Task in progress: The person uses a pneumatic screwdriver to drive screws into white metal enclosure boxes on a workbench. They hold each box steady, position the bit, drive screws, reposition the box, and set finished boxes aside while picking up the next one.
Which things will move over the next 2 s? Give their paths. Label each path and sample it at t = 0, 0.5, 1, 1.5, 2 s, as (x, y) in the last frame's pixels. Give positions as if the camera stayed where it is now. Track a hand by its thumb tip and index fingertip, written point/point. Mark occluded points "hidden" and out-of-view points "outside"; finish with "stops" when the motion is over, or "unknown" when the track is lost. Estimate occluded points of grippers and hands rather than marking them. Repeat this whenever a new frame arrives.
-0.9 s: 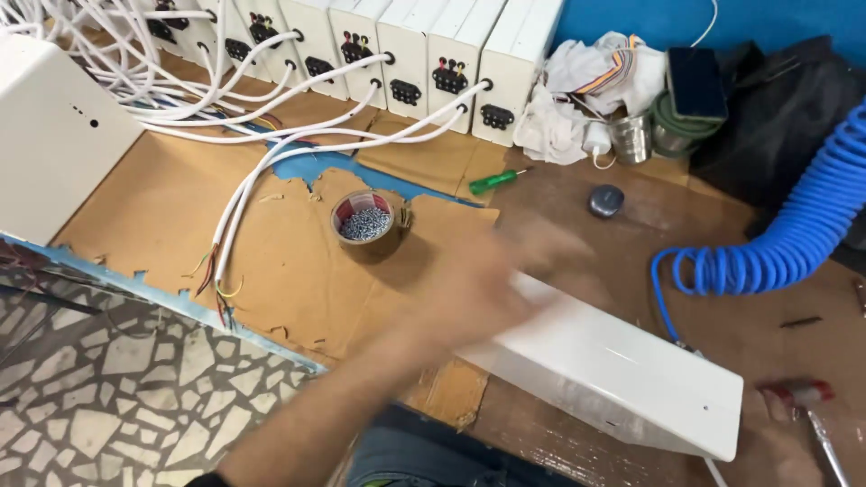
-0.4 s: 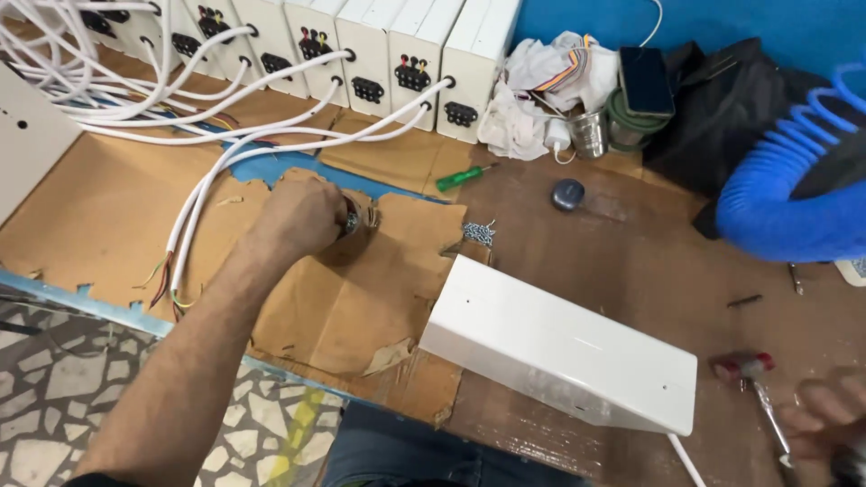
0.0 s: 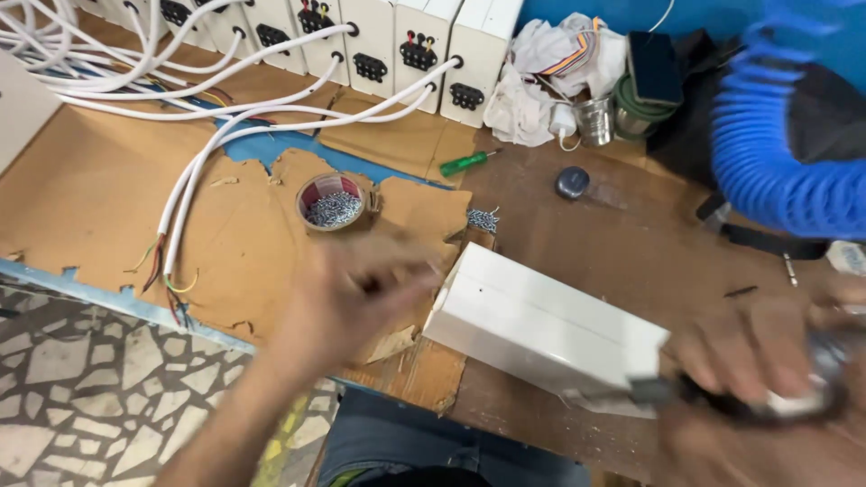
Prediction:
silver pneumatic screwdriver: (778, 386) (701, 302) (683, 291) (638, 256) (580, 213)
blue coiled air hose: (758, 169) (722, 146) (704, 142) (694, 125) (633, 77)
small metal screw: hidden (471, 318) (473, 314) (479, 291) (472, 288)
left hand: (426, 273)/(429, 255) (468, 329)/(473, 312) (469, 325)/(474, 307) (480, 306)/(472, 284) (478, 296)/(469, 277)
right hand: (865, 368)/(839, 345) (687, 277)/(690, 234) (658, 266)/(665, 224) (576, 237)/(606, 188) (510, 219)/(530, 169)

